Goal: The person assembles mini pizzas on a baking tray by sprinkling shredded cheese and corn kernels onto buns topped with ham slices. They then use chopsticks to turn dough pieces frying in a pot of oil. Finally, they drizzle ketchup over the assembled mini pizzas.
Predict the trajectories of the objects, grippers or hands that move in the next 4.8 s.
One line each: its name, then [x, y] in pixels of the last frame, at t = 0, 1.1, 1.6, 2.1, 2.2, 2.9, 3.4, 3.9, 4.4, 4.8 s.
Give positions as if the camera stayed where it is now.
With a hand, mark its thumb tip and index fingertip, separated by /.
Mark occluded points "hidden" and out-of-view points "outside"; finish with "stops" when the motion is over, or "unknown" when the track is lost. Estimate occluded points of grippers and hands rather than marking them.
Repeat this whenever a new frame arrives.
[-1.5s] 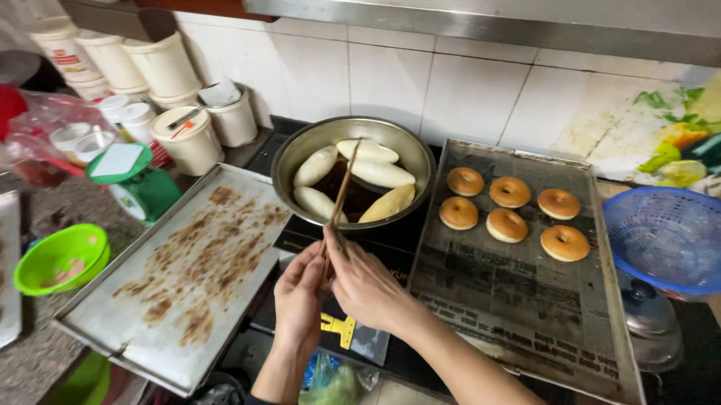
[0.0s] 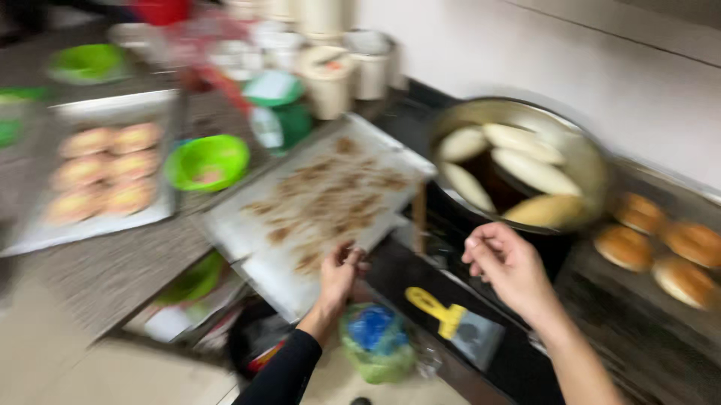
metal baking tray with six mini pizzas: [99, 171] [99, 171] [99, 171] [99, 171] [99, 171] [99, 171] [142, 143] [154, 150] stops
ketchup piping bag: hidden [231, 51] [231, 51] [231, 51] [231, 51] [231, 51] [231, 51] [234, 57] [214, 22] [148, 43]
left hand: [360, 250]/[356, 241] outside outside outside outside [46, 46]/[59, 46] [138, 37]/[150, 34] [205, 49]/[210, 42] outside [101, 1]/[107, 4]
right hand: [474, 246]/[472, 248] [24, 296]/[30, 301] [40, 149]/[41, 152] [64, 74]/[64, 79] [73, 72]/[70, 78] [77, 81]/[76, 84] [121, 56]/[124, 62] [152, 58]/[152, 62] [146, 54]/[150, 59] [103, 24]/[118, 19]

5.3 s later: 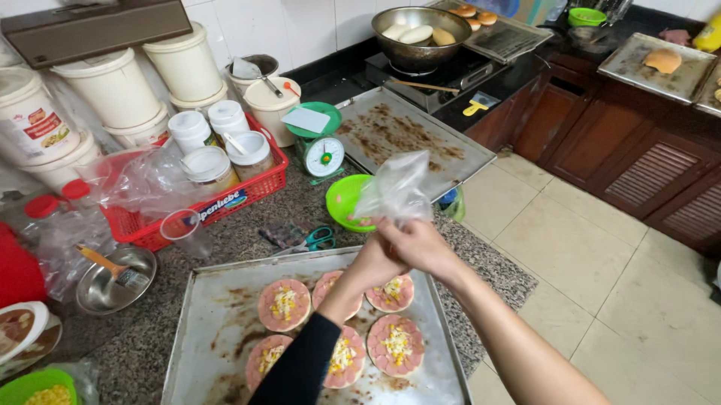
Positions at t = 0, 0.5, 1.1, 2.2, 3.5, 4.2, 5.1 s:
ketchup piping bag: [392, 219] [411, 258] [381, 261] [368, 276] [354, 253] [357, 248] [337, 245]
left hand: [414, 256]/[406, 236] [432, 260]/[444, 267] [391, 247]/[391, 250] [343, 239]/[357, 261] [332, 224]/[347, 237] [348, 220]/[361, 242] [327, 222]/[338, 242]
right hand: [381, 222]/[384, 233] [397, 200]/[395, 209] [372, 256]/[383, 239] [420, 281]/[415, 280] [449, 255]/[444, 255] [447, 243]/[436, 250] [439, 247]/[429, 254]

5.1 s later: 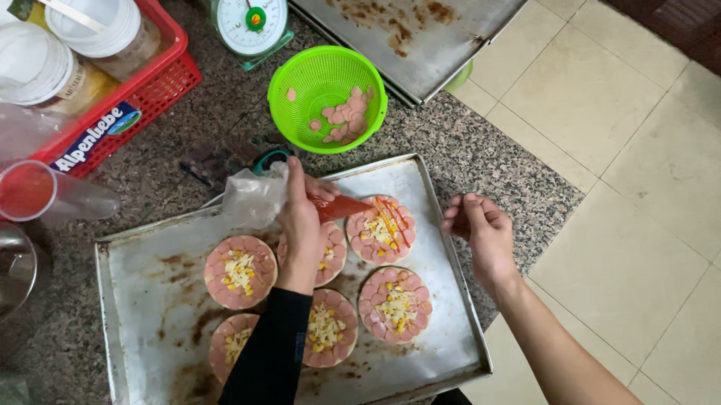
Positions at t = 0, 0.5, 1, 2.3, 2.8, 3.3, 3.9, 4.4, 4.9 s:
ketchup piping bag: [318, 206] [323, 219] [319, 249] [249, 243] [216, 244] [227, 281] [188, 278] [205, 299] [146, 293]
left hand: [297, 176]/[319, 203] [299, 179]/[320, 207] [290, 203]/[314, 226] [211, 203]/[244, 226] [182, 216]/[219, 240] [192, 230]/[224, 258] [149, 246]/[185, 270] [159, 257]/[195, 275] [66, 283]/[116, 264]
right hand: [472, 197]/[455, 205] [464, 198]/[448, 205] [451, 203]/[435, 211] [399, 220]/[383, 227] [386, 230]/[371, 237] [376, 232]/[361, 239] [358, 236]/[344, 245] [352, 240]/[337, 247] [331, 235]/[316, 245]

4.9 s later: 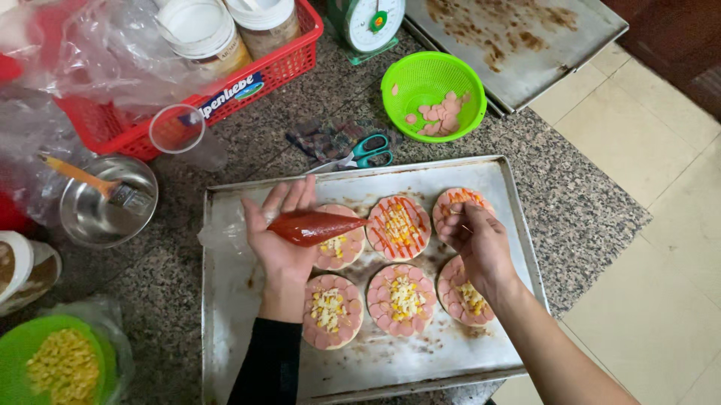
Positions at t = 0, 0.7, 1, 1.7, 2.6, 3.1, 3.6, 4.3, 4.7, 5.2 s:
ketchup piping bag: [302, 227] [267, 217] [268, 226] [277, 249] [247, 252] [236, 270] [333, 316] [290, 364] [263, 362] [228, 365]
small thin bag tie: hidden hidden hidden [414, 232] [410, 239] [416, 251] [504, 286] [462, 335] [423, 353] [410, 347]
left hand: [242, 202]/[283, 194] [236, 186]/[263, 210] [233, 189]/[261, 214] [241, 200]/[267, 229] [213, 224]/[240, 243] [167, 257]/[208, 233] [255, 308]/[297, 280] [232, 338]/[270, 349] [228, 324]/[263, 340] [194, 336]/[234, 354]
right hand: [473, 205]/[457, 212] [433, 215]/[419, 221] [430, 213]/[415, 218] [421, 207]/[407, 215] [411, 213]/[398, 221] [418, 226]/[405, 233] [512, 258]/[497, 266] [468, 308]/[455, 315] [432, 325]/[419, 335] [417, 320]/[404, 328]

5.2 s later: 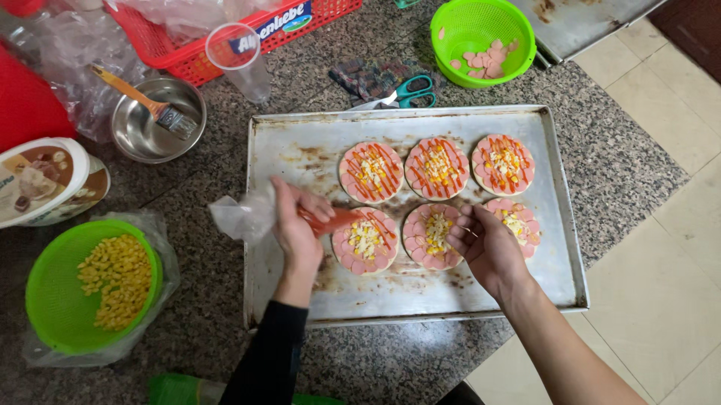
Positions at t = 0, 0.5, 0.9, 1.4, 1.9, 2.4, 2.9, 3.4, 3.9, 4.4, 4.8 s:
ketchup piping bag: [311, 220] [328, 251] [317, 251] [292, 243] [301, 247] [417, 201] [470, 197] [461, 177] [431, 183] [428, 207] [410, 206]
small thin bag tie: [470, 232] [457, 233] [447, 231] [443, 227] [456, 229] [553, 212] [583, 216] [576, 212] [551, 211] [539, 214] [526, 213]
left hand: [282, 189]/[316, 213] [288, 202]/[318, 226] [284, 209]/[312, 231] [261, 216]/[293, 233] [245, 222]/[284, 230] [356, 163]/[397, 179] [458, 154]/[475, 184] [453, 140]/[468, 172] [415, 147]/[433, 177] [409, 157]/[430, 189] [390, 157]/[411, 189]
right hand: [478, 208]/[465, 214] [465, 207]/[453, 214] [452, 207]/[440, 212] [450, 202]/[439, 210] [466, 204]/[454, 211] [568, 190]/[554, 193] [596, 194]/[583, 195] [588, 190]/[576, 193] [565, 189]/[553, 193] [552, 190]/[540, 195] [540, 191]/[526, 194]

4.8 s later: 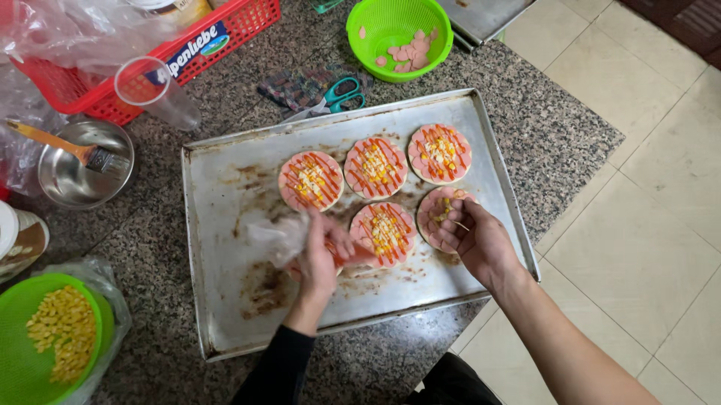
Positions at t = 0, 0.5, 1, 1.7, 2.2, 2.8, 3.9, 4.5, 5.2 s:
ketchup piping bag: [331, 249] [314, 233] [441, 201] [475, 185] [489, 207] [454, 190] [441, 220] [442, 203] [413, 248]
small thin bag tie: [460, 225] [468, 224] [569, 206] [604, 214] [591, 212] [583, 216] [561, 221] [538, 199] [489, 234]
left hand: [301, 203]/[331, 230] [272, 201]/[310, 213] [384, 154]/[424, 176] [463, 147]/[481, 181] [477, 154]/[486, 192] [437, 155]/[456, 188] [416, 177]/[434, 209] [378, 176]/[422, 183] [331, 214]/[385, 229]
right hand: [470, 199]/[456, 206] [480, 199]/[466, 206] [580, 180]/[570, 187] [616, 189]/[603, 193] [602, 190]/[591, 193] [594, 191]/[583, 195] [572, 196]/[562, 202] [556, 204]/[543, 201] [499, 240]/[495, 240]

